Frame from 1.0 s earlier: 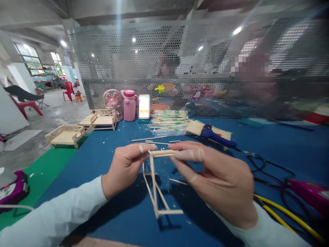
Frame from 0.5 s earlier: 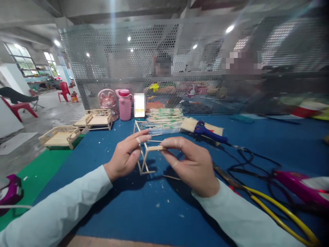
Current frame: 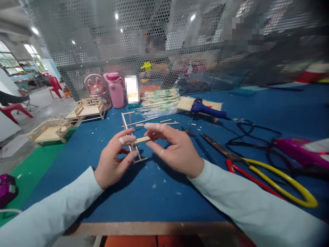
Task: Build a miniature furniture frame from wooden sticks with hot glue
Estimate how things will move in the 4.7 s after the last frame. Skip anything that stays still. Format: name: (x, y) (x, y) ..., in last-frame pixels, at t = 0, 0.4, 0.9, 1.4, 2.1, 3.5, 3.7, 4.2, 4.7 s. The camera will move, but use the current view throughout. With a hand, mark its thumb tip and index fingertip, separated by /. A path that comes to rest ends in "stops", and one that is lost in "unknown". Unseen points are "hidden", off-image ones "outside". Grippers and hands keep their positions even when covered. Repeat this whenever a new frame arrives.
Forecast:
wooden stick frame: (133, 139) (135, 134) (136, 136) (136, 135) (135, 135) (137, 136) stops
left hand: (135, 152)/(136, 137) (140, 146)/(140, 136) (135, 140)/(137, 139) (132, 140)/(137, 138) (135, 141)/(138, 137) (136, 142)/(138, 136) (136, 142)/(138, 136) (144, 156)/(137, 129) (134, 145)/(135, 136)
right hand: (149, 142)/(142, 127) (151, 140)/(145, 133) (148, 133)/(144, 143) (147, 136)/(143, 143) (147, 137)/(140, 141) (145, 140)/(139, 133) (151, 143)/(144, 124) (147, 141)/(144, 140) (151, 144)/(143, 137)

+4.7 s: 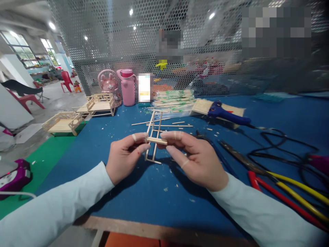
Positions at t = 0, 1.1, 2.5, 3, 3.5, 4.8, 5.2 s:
wooden stick frame: (155, 137) (159, 132) (159, 136) (161, 140) (158, 140) (158, 140) (162, 153)
left hand: (148, 145)/(149, 136) (138, 133)/(140, 126) (138, 132)/(139, 125) (143, 138)/(146, 133) (152, 149)/(156, 140) (153, 143)/(154, 140) (156, 131)/(154, 131)
right hand: (167, 146)/(159, 138) (173, 129)/(182, 112) (186, 150)/(181, 141) (197, 130)/(193, 132) (173, 152)/(164, 139) (165, 149)/(163, 141) (172, 138)/(167, 127)

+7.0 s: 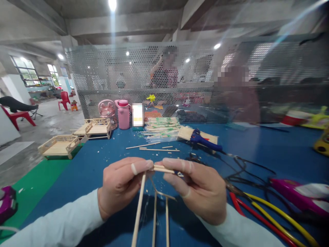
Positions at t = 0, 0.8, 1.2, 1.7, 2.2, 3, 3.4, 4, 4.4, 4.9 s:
wooden stick frame: (153, 206) (151, 205) (145, 197) (143, 186) (140, 165) (142, 166) (139, 163) (139, 164) (139, 164) (138, 160)
short wooden stick: (182, 176) (182, 176) (182, 176) (182, 176) (182, 176) (182, 176) (180, 177) (164, 168) (161, 186) (169, 168)
left hand: (147, 171)/(153, 167) (145, 168)/(154, 166) (138, 156)/(142, 152) (134, 157)/(143, 148) (122, 153)/(124, 148) (128, 162)/(129, 153) (130, 176)/(131, 176) (158, 175)/(160, 168) (163, 188)/(163, 179) (154, 169)/(161, 159)
right hand: (162, 173)/(160, 163) (169, 169)/(163, 161) (167, 146)/(155, 160) (165, 166)/(161, 169) (156, 178)/(150, 164) (187, 141)/(184, 148) (185, 179)/(187, 180) (169, 168)/(171, 165) (159, 196)/(161, 192) (165, 175)/(168, 173)

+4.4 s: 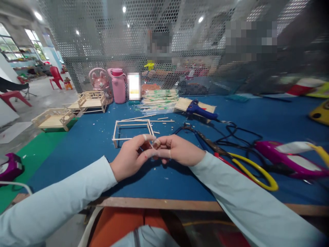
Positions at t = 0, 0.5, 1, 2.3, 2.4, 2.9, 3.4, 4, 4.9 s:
wooden stick frame: (133, 131) (134, 128) (139, 127) (145, 130) (145, 130) (146, 132) (145, 130) (144, 131) (141, 126)
short wooden stick: (153, 146) (162, 132) (169, 105) (153, 119) (154, 119) (156, 122) (155, 124) (152, 125) (151, 115)
left hand: (155, 149)/(156, 142) (148, 135)/(156, 126) (131, 99)/(128, 94) (149, 124)/(146, 119) (150, 125)/(146, 120) (148, 129)/(145, 124) (147, 129)/(146, 124) (146, 129)/(142, 121) (140, 125)/(142, 120)
right hand: (151, 155)/(154, 153) (158, 138)/(162, 137) (170, 112)/(170, 113) (162, 121)/(159, 118) (162, 121)/(162, 117) (163, 124)/(167, 114) (161, 128)/(166, 117) (160, 129)/(161, 123) (167, 122)/(159, 117)

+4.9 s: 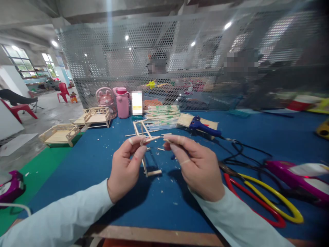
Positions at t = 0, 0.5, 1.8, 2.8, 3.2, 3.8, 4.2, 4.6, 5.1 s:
wooden stick frame: (146, 148) (142, 144) (146, 133) stops
short wooden stick: (156, 138) (162, 147) (188, 144) (166, 164) (158, 171) (146, 153) (145, 155) (145, 155) (165, 157)
scissors with red and yellow handles: (239, 179) (239, 179) (239, 179) (231, 179) (264, 174) (182, 140) (181, 147) (192, 149) (190, 165)
left hand: (145, 146)/(147, 140) (143, 144)/(145, 138) (152, 166)/(148, 148) (172, 185)/(177, 188) (161, 172)/(168, 176) (147, 154)/(152, 158) (146, 155)/(151, 157) (150, 154)/(153, 155) (172, 157)/(172, 156)
right hand: (171, 143)/(163, 138) (163, 143)/(162, 141) (191, 142)/(193, 147) (234, 183)/(229, 170) (240, 171)/(242, 180) (169, 148)/(170, 141) (169, 154)/(166, 141) (188, 148)/(174, 146) (182, 161)/(173, 155)

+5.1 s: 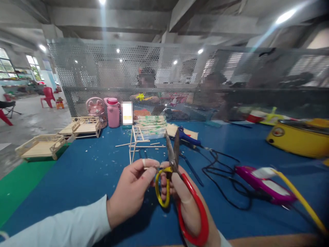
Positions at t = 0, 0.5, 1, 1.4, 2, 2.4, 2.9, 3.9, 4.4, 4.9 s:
short wooden stick: (154, 168) (155, 176) (156, 171) (159, 175) (163, 176) (164, 178) (159, 171) (159, 172) (157, 161) (157, 164)
scissors with red and yellow handles: (176, 176) (179, 181) (181, 192) (177, 201) (180, 206) (180, 206) (188, 193) (180, 182) (169, 189) (168, 190)
left hand: (160, 168)/(160, 168) (165, 177)/(162, 184) (156, 174)/(159, 176) (156, 177)/(162, 180) (159, 179)/(166, 182) (161, 181)/(167, 183) (161, 172)/(158, 178) (156, 173)/(165, 172) (153, 164)/(157, 163) (153, 166)/(160, 164)
right hand: (169, 172)/(161, 166) (158, 177)/(162, 163) (170, 195)/(167, 186) (167, 215)/(160, 190) (180, 233)/(157, 181) (177, 227)/(157, 185) (171, 186)/(173, 180) (161, 179)/(165, 168) (158, 196)/(155, 178) (159, 194)/(154, 181)

